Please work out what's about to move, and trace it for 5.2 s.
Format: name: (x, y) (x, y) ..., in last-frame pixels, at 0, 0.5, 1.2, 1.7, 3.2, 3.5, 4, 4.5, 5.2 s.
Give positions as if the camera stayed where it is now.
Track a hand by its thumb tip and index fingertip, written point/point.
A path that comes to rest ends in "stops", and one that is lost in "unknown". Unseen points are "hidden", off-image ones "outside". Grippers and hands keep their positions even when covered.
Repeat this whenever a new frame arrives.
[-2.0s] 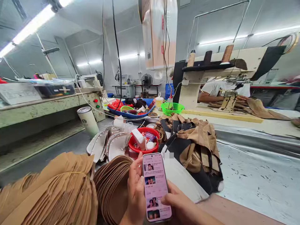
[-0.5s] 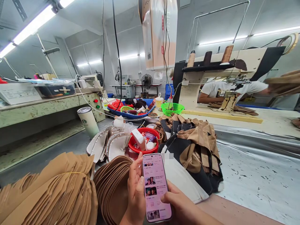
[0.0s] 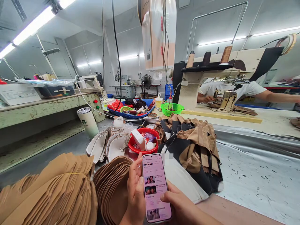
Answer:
right hand: (161, 202)/(149, 178) (161, 200)/(149, 178) (162, 203)/(149, 180) (167, 212)/(148, 181) (163, 204)/(149, 179) (162, 203)/(150, 180) (160, 194)/(150, 178) (161, 183)/(151, 180) (163, 210)/(150, 181)

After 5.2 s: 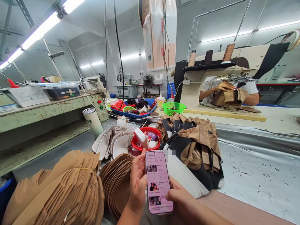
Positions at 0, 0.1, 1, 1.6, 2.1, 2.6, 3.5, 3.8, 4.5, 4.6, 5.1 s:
right hand: (164, 201)/(152, 175) (165, 201)/(152, 175) (164, 181)/(153, 173) (163, 180)/(154, 173) (163, 179)/(153, 172) (163, 177)/(153, 172) (163, 200)/(151, 174) (164, 178)/(153, 178) (166, 221)/(149, 171) (165, 220)/(149, 171) (167, 173)/(148, 176)

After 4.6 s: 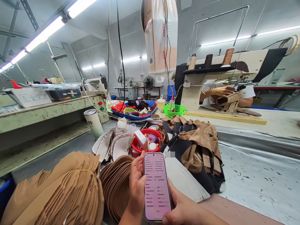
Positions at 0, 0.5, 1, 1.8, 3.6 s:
smartphone: (157, 186) (158, 187) (153, 186) (155, 185) (153, 175)
left hand: (147, 172)/(143, 157) (146, 173)/(144, 158) (144, 173)/(142, 158) (151, 171)/(146, 158) (137, 164)/(153, 163)
right hand: (167, 224)/(150, 174) (168, 176)/(149, 179) (158, 195)/(148, 175) (162, 188)/(151, 174) (155, 159)/(149, 155)

